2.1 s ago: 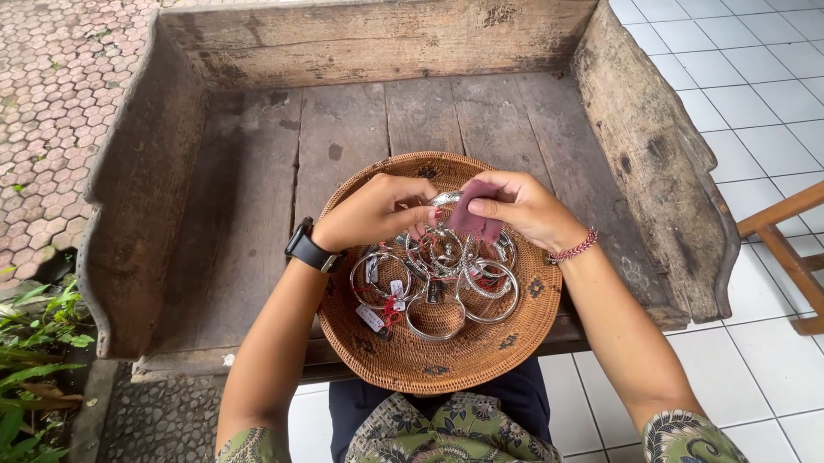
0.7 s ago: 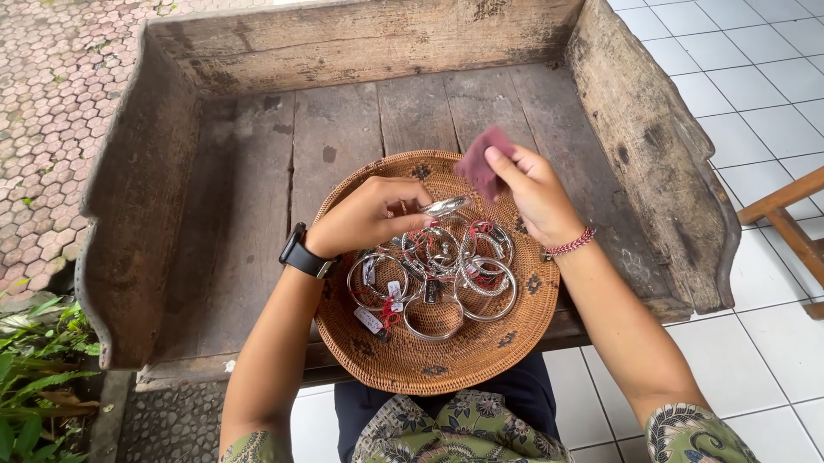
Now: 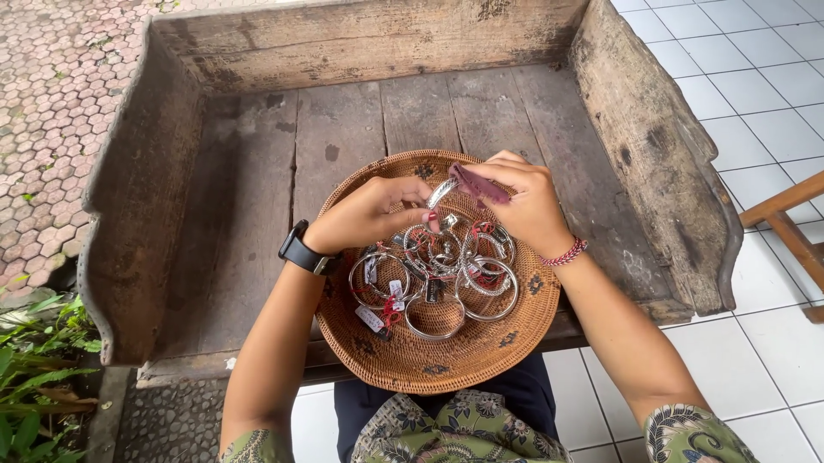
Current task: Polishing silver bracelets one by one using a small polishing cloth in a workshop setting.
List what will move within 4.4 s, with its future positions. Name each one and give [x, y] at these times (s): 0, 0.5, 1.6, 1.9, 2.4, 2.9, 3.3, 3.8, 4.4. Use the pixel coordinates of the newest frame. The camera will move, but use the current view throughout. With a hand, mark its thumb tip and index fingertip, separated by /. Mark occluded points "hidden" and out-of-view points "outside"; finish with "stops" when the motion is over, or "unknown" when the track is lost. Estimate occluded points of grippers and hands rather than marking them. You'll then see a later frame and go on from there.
maroon polishing cloth: [479, 185] [470, 193] [455, 229] [461, 209] [456, 209] [454, 210] [450, 221] [453, 210] [456, 211]
engraved silver bracelet: [442, 195] [435, 194] [435, 214] [436, 201] [432, 209] [427, 216] [425, 221] [428, 216] [428, 211]
left hand: [435, 221]/[439, 218] [428, 206]/[432, 212] [433, 217]/[440, 222] [425, 203]/[434, 213] [430, 213]/[434, 224] [428, 221]/[434, 232] [426, 224]/[434, 236] [425, 218]/[428, 233] [422, 211]/[427, 227]
right hand: [459, 187]/[455, 174] [459, 205]/[447, 182] [447, 216]/[442, 211] [459, 198]/[449, 189] [449, 206]/[442, 191] [449, 210]/[442, 195] [445, 217]/[442, 208] [446, 211]/[441, 210] [448, 204]/[446, 215]

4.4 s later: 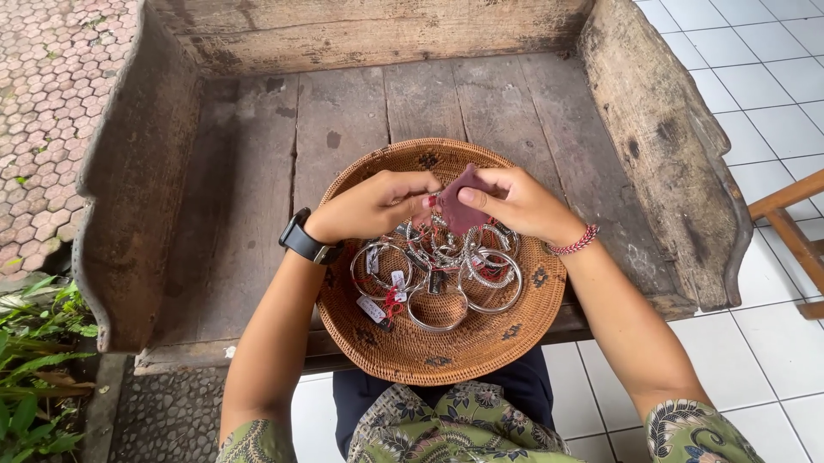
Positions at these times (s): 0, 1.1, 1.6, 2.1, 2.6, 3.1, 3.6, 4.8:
left hand: [430, 200]/[434, 217] [431, 201]/[434, 218] [430, 204]/[434, 221] [431, 202]/[431, 214] [432, 210]/[430, 220] [430, 198]/[435, 208] [430, 201]/[437, 211] [436, 199]/[443, 184]
right hand: [456, 193]/[453, 205] [460, 193]/[450, 199] [458, 194]/[449, 202] [460, 198]/[449, 210] [458, 209]/[448, 216] [462, 189]/[456, 208] [457, 193]/[456, 215] [458, 204]/[476, 219]

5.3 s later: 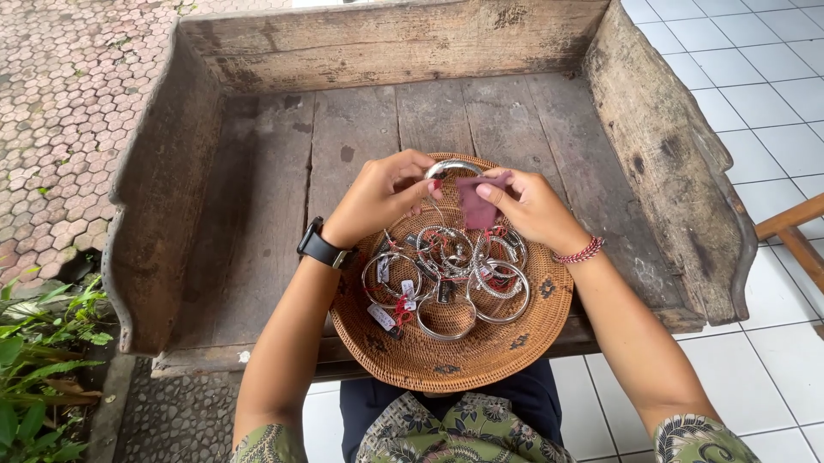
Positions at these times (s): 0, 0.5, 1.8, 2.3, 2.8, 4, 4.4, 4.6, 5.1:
maroon polishing cloth: [480, 201] [473, 215] [479, 212] [477, 203] [481, 206] [479, 214] [474, 218] [484, 215] [489, 223]
engraved silver bracelet: [453, 172] [451, 196] [454, 197] [442, 210] [458, 192] [456, 196] [456, 207] [456, 203] [456, 211]
left hand: [434, 186]/[440, 169] [436, 193]/[454, 181] [435, 205]/[454, 186] [443, 222]/[460, 201] [444, 200]/[458, 184] [439, 201]/[444, 190] [448, 209]/[444, 219] [440, 209]/[438, 227] [437, 215]/[437, 235]
right hand: [477, 186]/[473, 186] [469, 210]/[463, 200] [473, 212]/[463, 196] [467, 201]/[470, 216] [473, 194]/[459, 181] [471, 209]/[459, 207] [467, 215]/[458, 213] [476, 209]/[458, 201] [483, 214]/[468, 217]

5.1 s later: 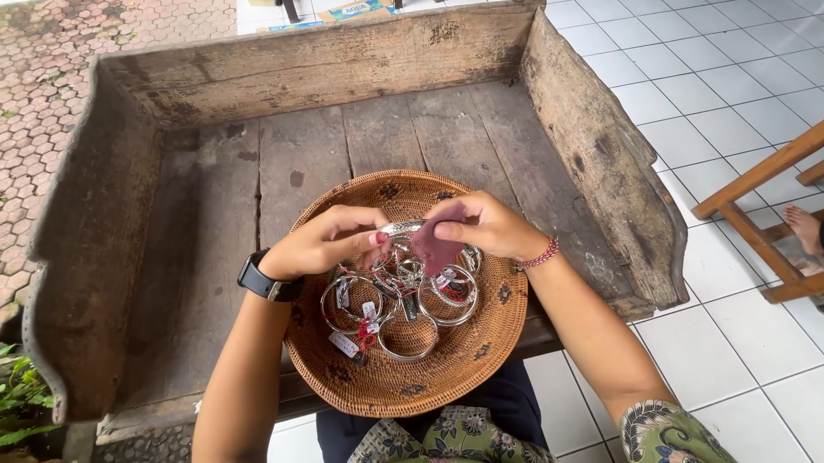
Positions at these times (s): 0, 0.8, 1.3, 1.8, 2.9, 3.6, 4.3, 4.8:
maroon polishing cloth: [438, 238] [435, 222] [429, 228] [437, 230] [431, 218] [435, 223] [426, 225] [433, 216]
engraved silver bracelet: [403, 230] [401, 212] [402, 217] [400, 218] [402, 211] [403, 214] [397, 226] [398, 205]
left hand: [383, 236]/[386, 256] [383, 219]/[410, 202] [387, 222]/[406, 221] [387, 220]/[396, 227] [392, 224]/[399, 213] [391, 224]/[400, 214] [397, 231]/[402, 228] [386, 216]/[382, 228]
right hand: [431, 230]/[417, 234] [431, 216]/[417, 226] [424, 221]/[414, 217] [429, 221]/[415, 214] [426, 216]/[415, 216] [429, 213]/[416, 211] [417, 227]/[411, 233] [427, 213]/[418, 210]

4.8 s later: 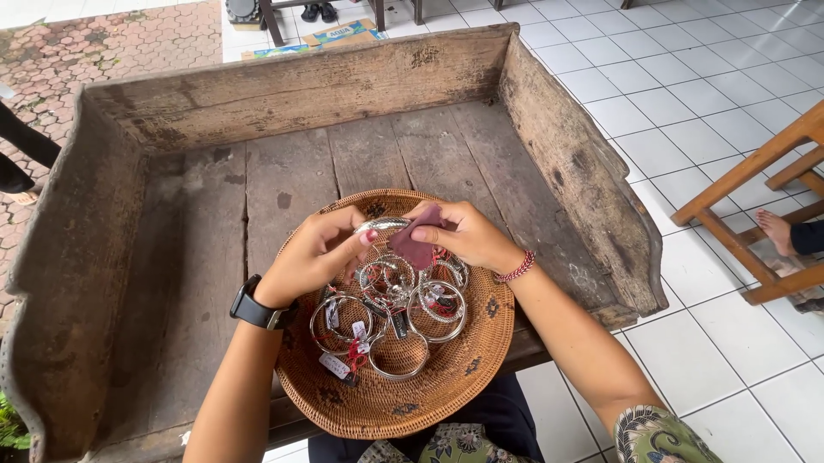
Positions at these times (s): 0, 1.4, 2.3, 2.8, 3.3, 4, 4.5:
maroon polishing cloth: [418, 237] [416, 241] [410, 252] [417, 239] [422, 244] [425, 229] [423, 236]
engraved silver bracelet: [384, 228] [389, 235] [386, 247] [393, 239] [388, 229] stops
left hand: [371, 239]/[368, 251] [375, 246]/[390, 232] [382, 254]/[390, 247] [382, 244]/[399, 239] [372, 231]/[379, 197] [382, 238]/[390, 235] [383, 241]/[395, 233]
right hand: [412, 234]/[403, 231] [411, 233]/[391, 220] [403, 250]/[399, 245] [411, 240]/[402, 240] [414, 238]/[405, 237] [420, 221]/[404, 213] [416, 226]/[410, 226]

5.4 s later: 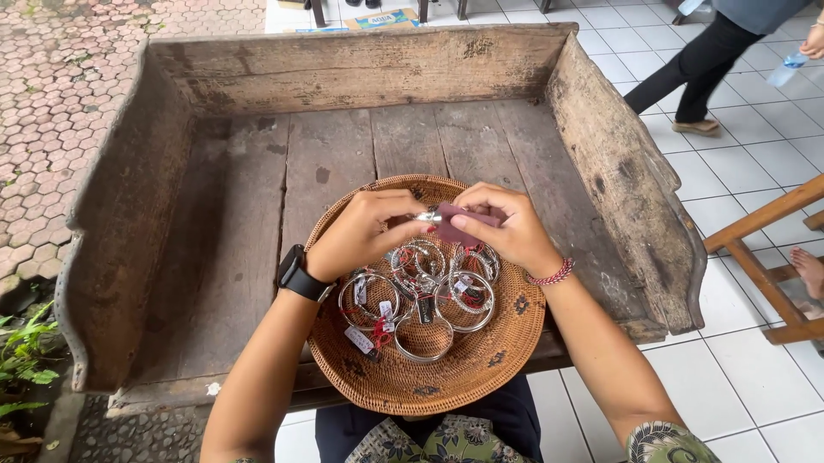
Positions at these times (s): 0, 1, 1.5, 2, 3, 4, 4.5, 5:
maroon polishing cloth: [463, 224] [482, 199] [468, 220] [461, 220] [461, 224] [498, 173] [466, 218] [449, 233]
engraved silver bracelet: [430, 217] [435, 202] [433, 213] [430, 215] [434, 238] [435, 230] [425, 235] [429, 248]
left hand: [430, 226]/[438, 222] [430, 218]/[431, 212] [428, 231]/[438, 226] [428, 224]/[436, 221] [437, 247]/[445, 242] [418, 213]/[430, 212] [413, 217]/[427, 218] [423, 223]/[430, 231]
right hand: [452, 219]/[451, 214] [487, 183]/[474, 176] [458, 214]/[446, 193] [454, 217]/[441, 200] [452, 212]/[452, 229] [501, 167]/[493, 153] [469, 211]/[456, 212] [448, 231]/[437, 215]

